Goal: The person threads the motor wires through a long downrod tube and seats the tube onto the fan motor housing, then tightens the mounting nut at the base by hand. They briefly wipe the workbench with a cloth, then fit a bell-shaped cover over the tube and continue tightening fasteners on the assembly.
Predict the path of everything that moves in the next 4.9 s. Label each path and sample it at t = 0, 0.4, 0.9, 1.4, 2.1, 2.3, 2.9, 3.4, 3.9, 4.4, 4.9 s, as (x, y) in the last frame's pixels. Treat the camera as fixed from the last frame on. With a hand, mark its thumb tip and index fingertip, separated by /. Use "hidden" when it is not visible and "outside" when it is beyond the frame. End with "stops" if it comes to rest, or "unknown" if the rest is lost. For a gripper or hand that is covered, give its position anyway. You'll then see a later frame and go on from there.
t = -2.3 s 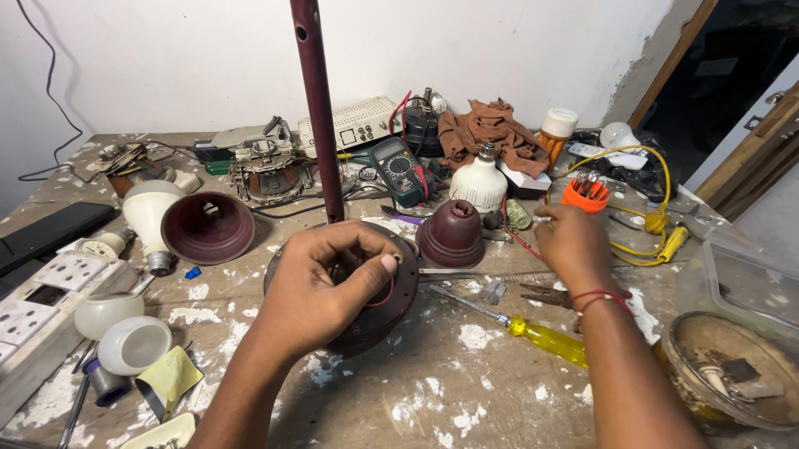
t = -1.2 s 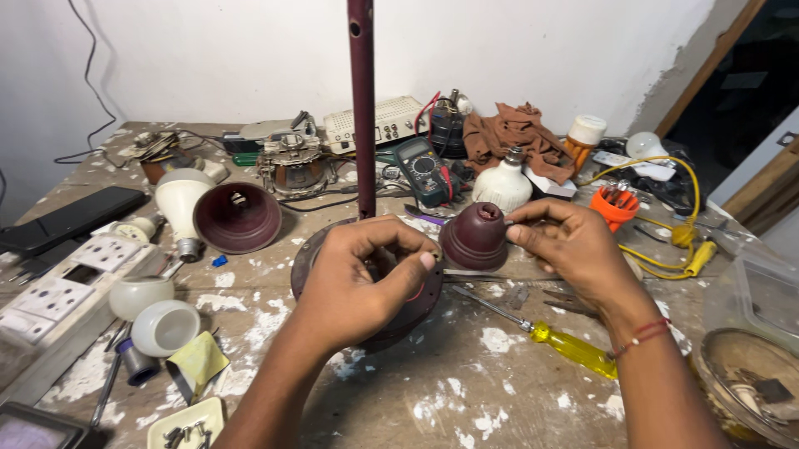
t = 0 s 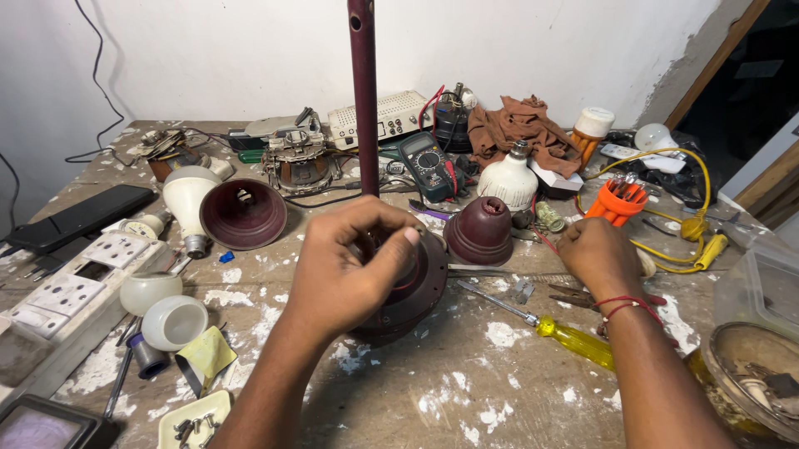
metal bolt: hidden hidden (415, 229) (394, 215) (438, 217) (425, 225) (392, 226) stops
small metal nut: (417, 232) (360, 195) (399, 221) (372, 213) (372, 213) (357, 204) (363, 214) (357, 223) (360, 231) stops
left hand: (411, 235)/(413, 233) (354, 201)/(360, 198) (391, 226)/(390, 220) (373, 221)/(375, 220) (366, 217)/(369, 220) (352, 207)/(351, 194) (357, 216)/(359, 206) (354, 224)/(356, 219) (360, 232)/(356, 220) (364, 240)/(357, 217) (364, 238)/(357, 215)
right hand: (561, 243)/(565, 243) (472, 209)/(472, 191) (420, 247)/(418, 220) (395, 229)/(394, 205) (436, 226)/(439, 212) (422, 232)/(421, 216) (403, 234)/(401, 216) (396, 239)/(398, 222) stops

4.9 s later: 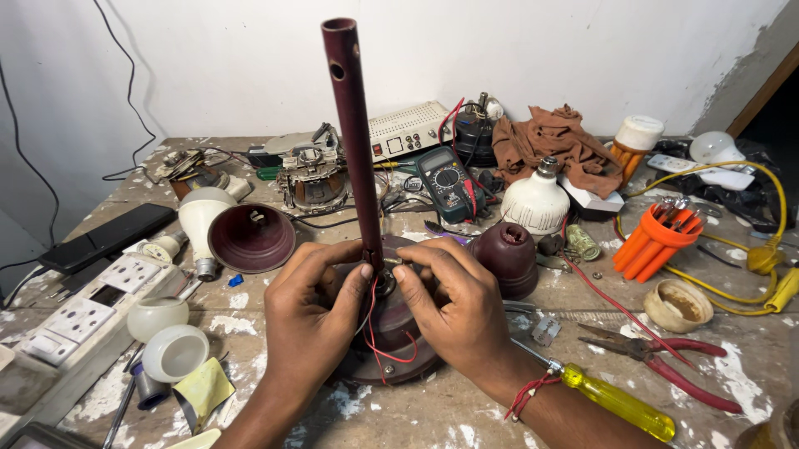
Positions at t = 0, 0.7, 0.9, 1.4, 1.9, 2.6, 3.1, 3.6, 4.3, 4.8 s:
brown cloth rag: (554, 146) (554, 146) (530, 142) (611, 74) (701, 167) outside (499, 411) (484, 441) outside outside
small cream tray of screws: (197, 442) (197, 442) (197, 442) (197, 442) (197, 442) (197, 442) (197, 442) outside (193, 406) (185, 401)
metal bolt: (395, 261) (528, 179) hidden hidden hidden hidden hidden hidden hidden hidden
left hand: (367, 271)/(359, 246) (343, 256)/(339, 237) (300, 240)/(302, 231) (278, 240)/(271, 228) (538, 260)/(489, 179) (546, 337)/(554, 301) (231, 325)/(216, 320) outside/(221, 397) (184, 447)/(202, 368) (179, 444)/(202, 364)
right hand: (398, 272)/(404, 253) (504, 165)/(521, 146) (545, 133)/(574, 110) outside outside (603, 394)/(602, 311) (462, 419)/(453, 366) (414, 448)/(383, 402) outside outside

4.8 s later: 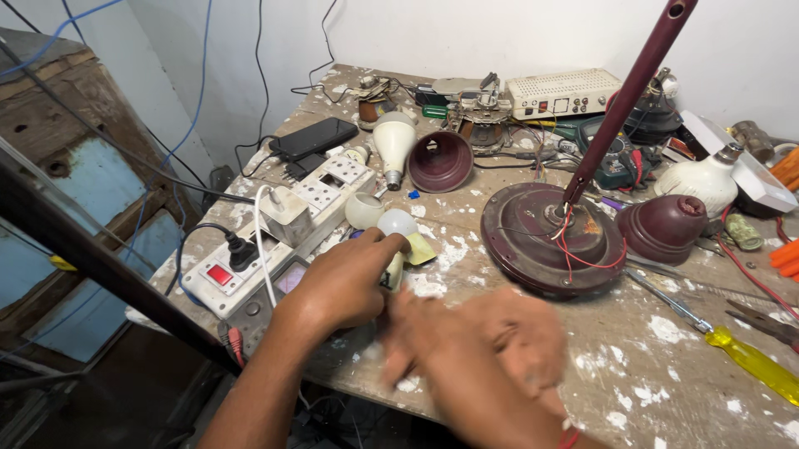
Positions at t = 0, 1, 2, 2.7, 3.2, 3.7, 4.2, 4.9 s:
brown cloth rag: (499, 343) (702, 374) (703, 348) (786, 408) (643, 355) (516, 301) (519, 314) (505, 301)
folded yellow paper piece: (419, 249) (419, 249) (419, 249) (419, 249) (419, 249) hidden hidden (412, 199)
small cream tray of screws: (393, 271) hidden (399, 282) (399, 282) (408, 268) (417, 254) (398, 266) (371, 284)
left hand: (382, 301)/(400, 249) (408, 303)/(414, 253) (589, 298)/(582, 270) (579, 302)/(559, 279) (416, 259)/(405, 246) (412, 272)/(408, 250) (394, 258)/(404, 244) (399, 212)/(386, 198)
right hand: (412, 351)/(390, 325) (660, 385)/(644, 344) (610, 337)/(599, 310) outside/(761, 388) (572, 376)/(555, 318) (446, 308)/(439, 265) (482, 318)/(464, 275) (441, 306)/(423, 276)

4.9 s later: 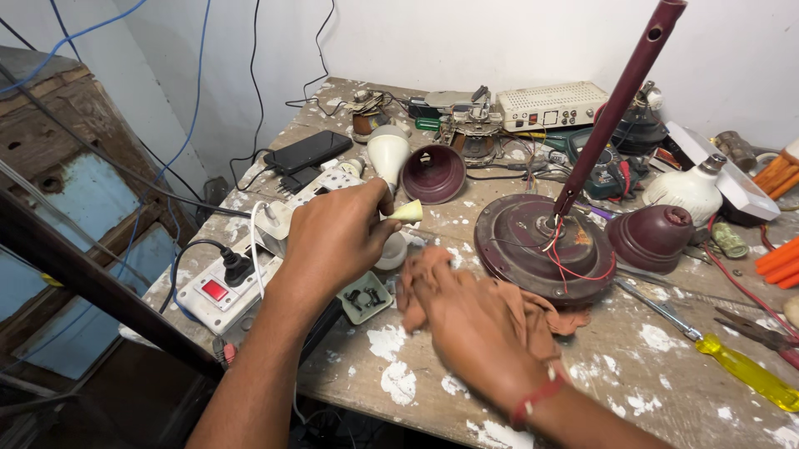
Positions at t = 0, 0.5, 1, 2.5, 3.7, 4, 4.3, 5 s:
brown cloth rag: (499, 312) (484, 314) (476, 331) (644, 352) (559, 376) (665, 357) (675, 367) (764, 334)
folded yellow paper piece: (407, 212) (416, 210) (425, 217) hidden hidden (431, 250) stops
left hand: (394, 226)/(381, 211) (405, 224)/(389, 209) (412, 232)/(399, 215) (506, 308)/(493, 283) (498, 305)/(481, 288) (547, 328)/(534, 308) (605, 348)/(580, 326) (776, 299)/(791, 257)
right hand: (436, 317)/(418, 288) (462, 312)/(443, 265) (451, 363)/(440, 326) (591, 358)/(568, 327) (579, 419)/(557, 394) (704, 404)/(672, 383) (642, 393)/(657, 348) outside/(795, 287)

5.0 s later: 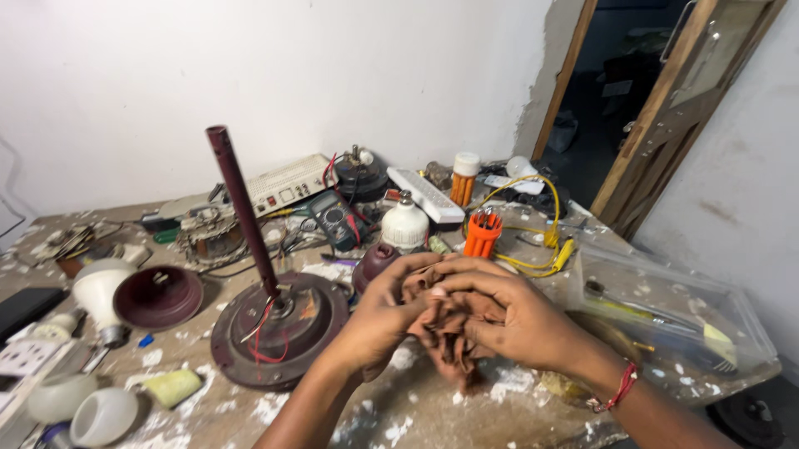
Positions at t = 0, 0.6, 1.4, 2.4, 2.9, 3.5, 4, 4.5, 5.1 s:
brown cloth rag: (449, 324) (502, 213) hidden (510, 209) stops
left hand: (437, 298)/(444, 259) (448, 273)/(437, 234) (189, 271)/(195, 256) (264, 295)/(268, 281) (262, 301)/(264, 287) (267, 299)/(267, 285) stops
right hand: (470, 323)/(442, 285) (513, 208)/(498, 175) (433, 178)/(440, 159) (297, 302)/(295, 288) (295, 302)/(293, 287) (300, 301)/(299, 287) (298, 297)/(302, 285) stops

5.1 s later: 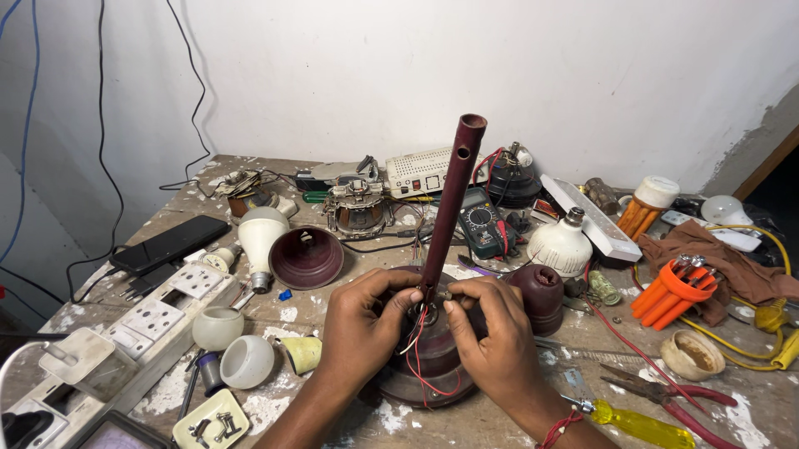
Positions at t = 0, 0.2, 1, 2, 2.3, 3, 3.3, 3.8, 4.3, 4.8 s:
right hand: (447, 306)/(455, 288) (446, 300)/(454, 301) (465, 318)/(453, 287) (448, 310)/(457, 286) (444, 301)/(453, 286) stops

